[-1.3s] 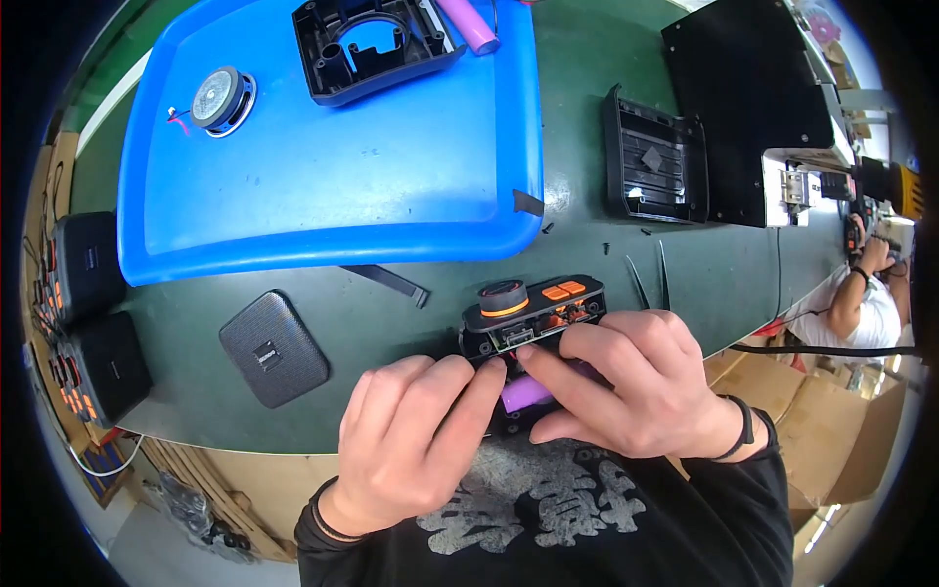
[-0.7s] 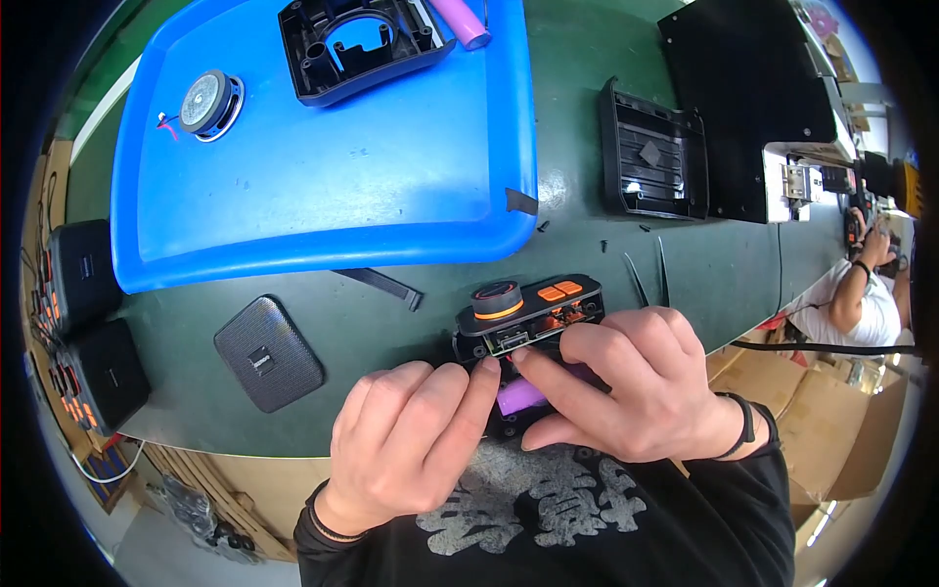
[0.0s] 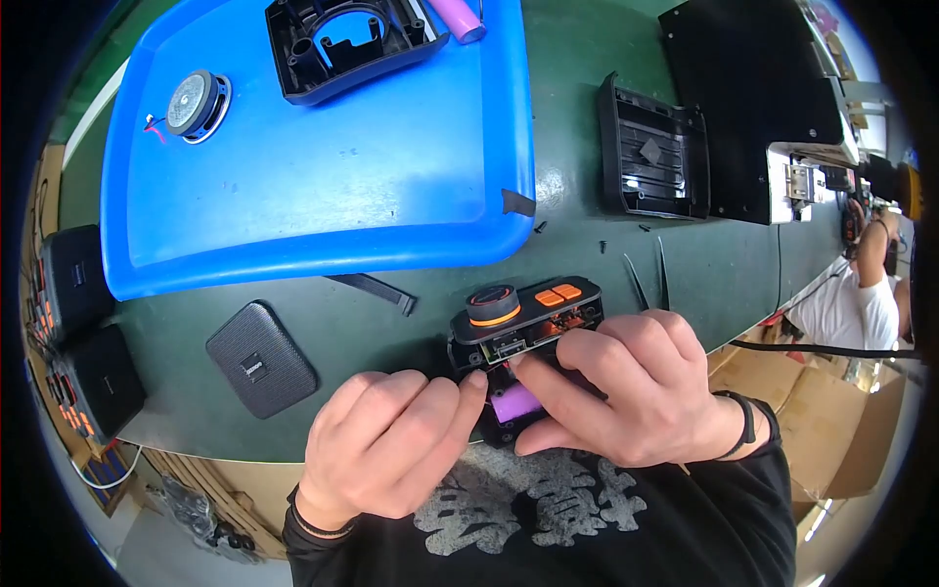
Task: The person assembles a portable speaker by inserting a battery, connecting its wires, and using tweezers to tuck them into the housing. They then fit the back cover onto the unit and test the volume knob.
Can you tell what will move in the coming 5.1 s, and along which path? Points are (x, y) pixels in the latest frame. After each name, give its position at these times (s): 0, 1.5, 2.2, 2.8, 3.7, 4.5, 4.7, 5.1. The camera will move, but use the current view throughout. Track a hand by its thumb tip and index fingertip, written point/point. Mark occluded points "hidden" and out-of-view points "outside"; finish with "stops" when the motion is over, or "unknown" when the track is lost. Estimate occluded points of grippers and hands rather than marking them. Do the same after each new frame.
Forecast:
open speaker body with purple battery and orange controls: (524, 357) (524, 351) (528, 383) (552, 403) (549, 372) (549, 383) (545, 383) (532, 380)
small piece of black tape: (518, 203) (518, 203) (518, 203) (518, 203) hidden (490, 385) (473, 375) (456, 389)
left hand: (447, 406)/(467, 379) (449, 411)/(476, 366) (390, 472)/(399, 461) (399, 382)/(389, 358) (542, 211)/(505, 210) (473, 405)/(466, 390) (457, 395)/(454, 382) (433, 407)/(430, 397)
right hand: (525, 432)/(539, 356) (521, 419)/(520, 361) (524, 428)/(530, 370) (555, 452)/(574, 411) (586, 417)/(580, 396) (572, 448)/(597, 399) (563, 449)/(592, 388) (528, 461)/(552, 370)

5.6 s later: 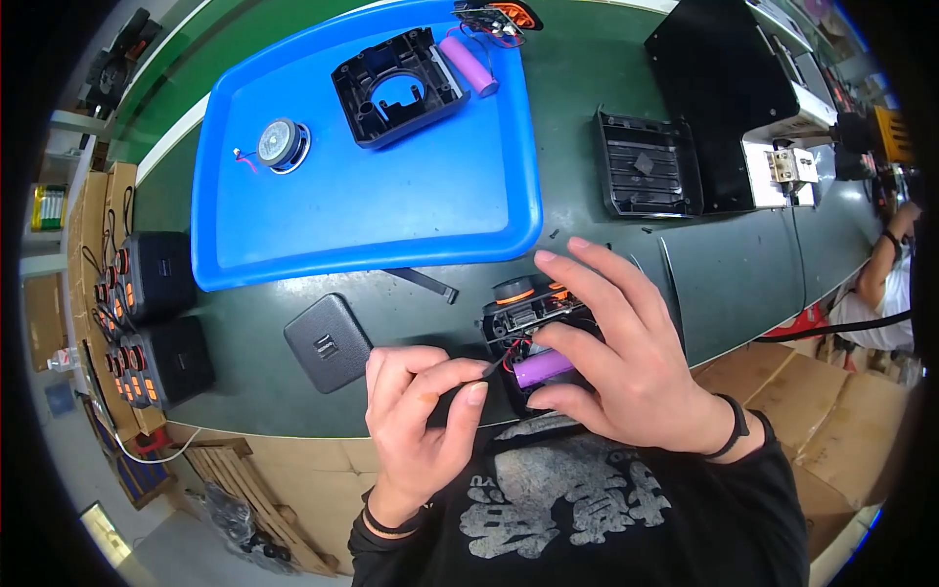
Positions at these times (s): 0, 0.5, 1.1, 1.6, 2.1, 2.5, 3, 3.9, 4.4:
small piece of black tape: (494, 367) (520, 343) (524, 347) (522, 345) (522, 346) (524, 345) (521, 345) hidden hidden
left hand: (478, 382)/(473, 364) (501, 353)/(495, 342) (509, 346)/(505, 352) (509, 341)/(501, 355) (504, 341)/(495, 365) (507, 341)/(501, 360) (503, 340)/(493, 364) (508, 340)/(498, 365) (498, 355)/(497, 351)
right hand: (533, 403)/(553, 339) (544, 399)/(557, 340) (558, 406)/(566, 341) (556, 412)/(561, 342) (552, 414)/(556, 340) (558, 405)/(572, 344) (560, 405)/(570, 344) (547, 408)/(547, 330) (547, 403)/(552, 330)

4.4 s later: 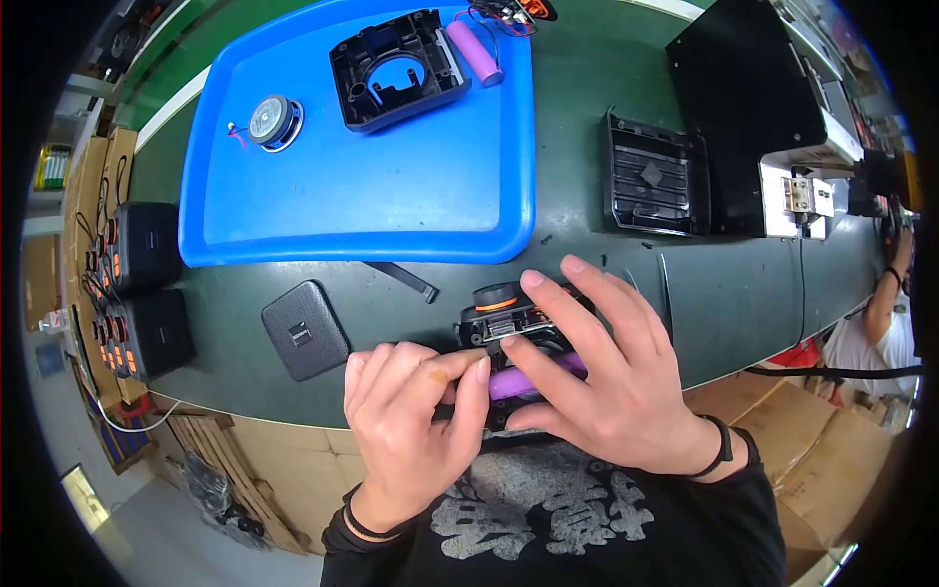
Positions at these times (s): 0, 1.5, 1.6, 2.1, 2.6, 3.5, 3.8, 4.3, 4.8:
left hand: (474, 363)/(473, 360) (482, 410)/(474, 354) (485, 410)/(477, 354) (480, 407)/(477, 352) (478, 412)/(470, 376) (523, 441)/(500, 356) (538, 434)/(513, 355) (544, 423)/(517, 348) (541, 407)/(512, 349)
right hand: (521, 418)/(533, 344) (509, 423)/(530, 351) (506, 421)/(526, 353) (505, 421)/(520, 354) (489, 412)/(510, 346) (543, 423)/(568, 350) (549, 411)/(567, 350) (540, 408)/(559, 343) (531, 403)/(559, 343)

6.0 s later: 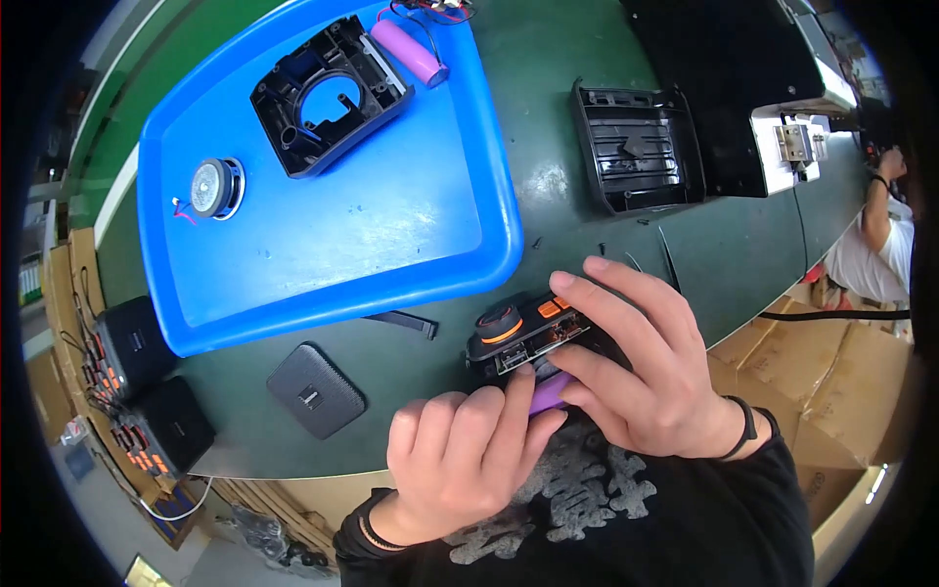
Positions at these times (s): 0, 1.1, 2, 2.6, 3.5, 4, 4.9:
black wrist strap: (403, 321) (403, 321) (403, 321) (403, 321) (403, 321) (403, 321) (443, 363)
left hand: (548, 408)/(515, 371) (482, 425)/(507, 376) (502, 423)/(522, 361) (526, 419)/(523, 361) (545, 407)/(518, 375) (419, 398)/(407, 376) (423, 393)/(422, 375)
right hand: (564, 392)/(587, 353) (572, 446)/(575, 354) (580, 431)/(583, 362) (570, 433)/(579, 353) (565, 432)/(562, 356) (660, 368)/(684, 328) (719, 309)/(735, 288)

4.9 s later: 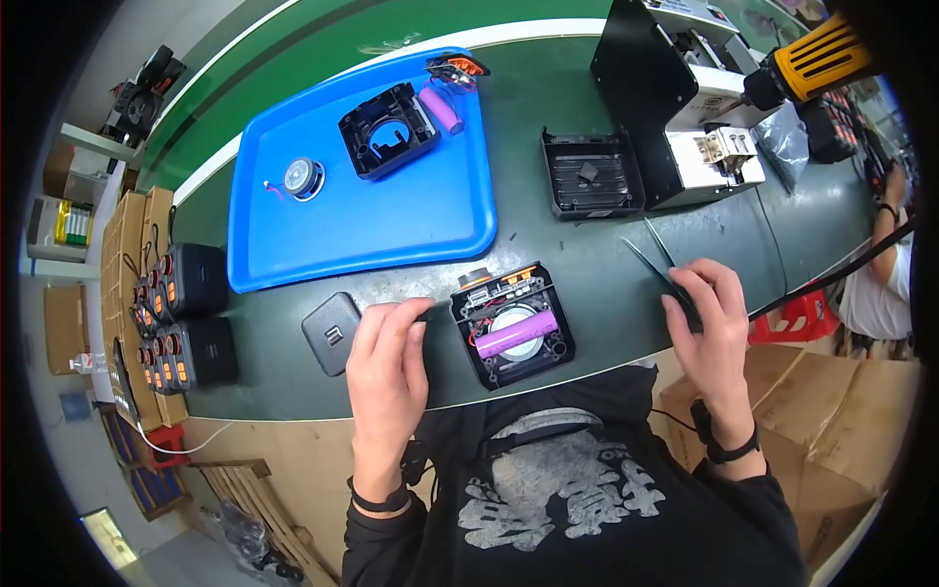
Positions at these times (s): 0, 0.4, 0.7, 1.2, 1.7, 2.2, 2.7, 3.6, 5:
black ribbed back cover: (591, 175) (591, 175) (591, 175) (591, 175) (591, 175) (591, 175) (591, 175) (591, 175) (698, 234)
black wrist strap: (436, 310) (437, 330) (442, 307) hidden hidden hidden hidden (432, 351) (432, 351)
left hand: (417, 326)/(417, 302) (432, 340)/(421, 321) (427, 315)/(428, 302) (431, 308)/(435, 298) (429, 306)/(431, 299) (435, 309)/(436, 300) (435, 312)/(440, 300) (434, 373)/(433, 362) (467, 401)/(490, 395)
right hand: (673, 300)/(678, 274) (624, 334)/(620, 314) (615, 330)/(609, 312) stops

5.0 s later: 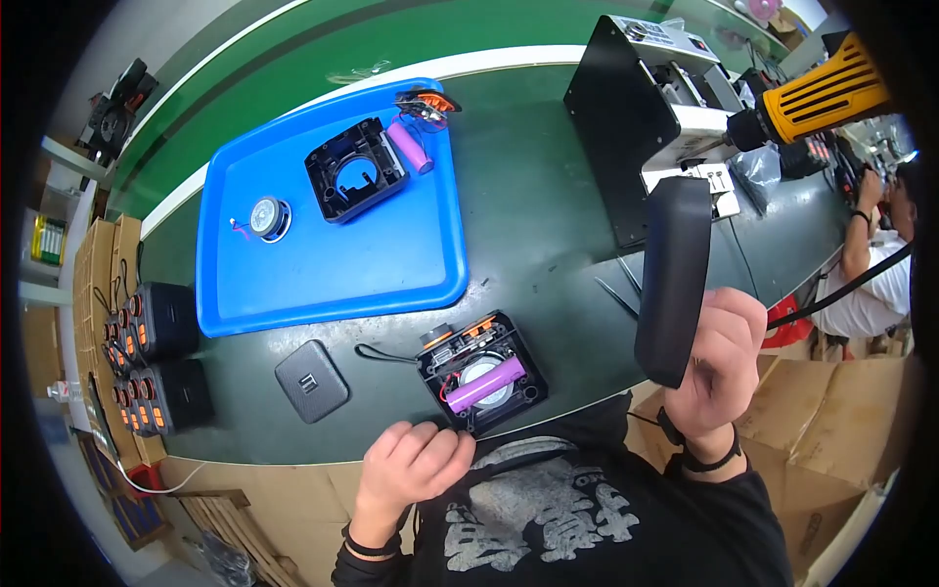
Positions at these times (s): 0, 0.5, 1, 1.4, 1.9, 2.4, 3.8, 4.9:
open speaker body with purple battery and orange controls: (480, 374) (480, 374) (480, 374) (480, 374) (480, 374) (480, 374) (480, 374) (522, 387)
black ribbed back cover: (673, 279) (663, 280) (618, 237) (654, 268) (644, 389) (611, 472) (586, 441) (625, 461)
blue plastic tray with speaker parts: (333, 214) (333, 214) (333, 214) (333, 214) (333, 214) (342, 202) (310, 220) (310, 220)
left hand: (445, 444)/(469, 439) (445, 467)/(471, 465) (454, 454)/(479, 451) (477, 451)/(484, 451) (358, 323)/(350, 289) (332, 304)/(324, 287) (566, 519)/(526, 403) (480, 441)/(542, 361)
right hand: (674, 332)/(680, 332) (668, 332)/(682, 325) (662, 324)/(680, 311) (690, 330)/(699, 312) (687, 442)/(705, 397) (656, 487)/(651, 480) (657, 424)/(651, 403) (622, 499)/(615, 437)

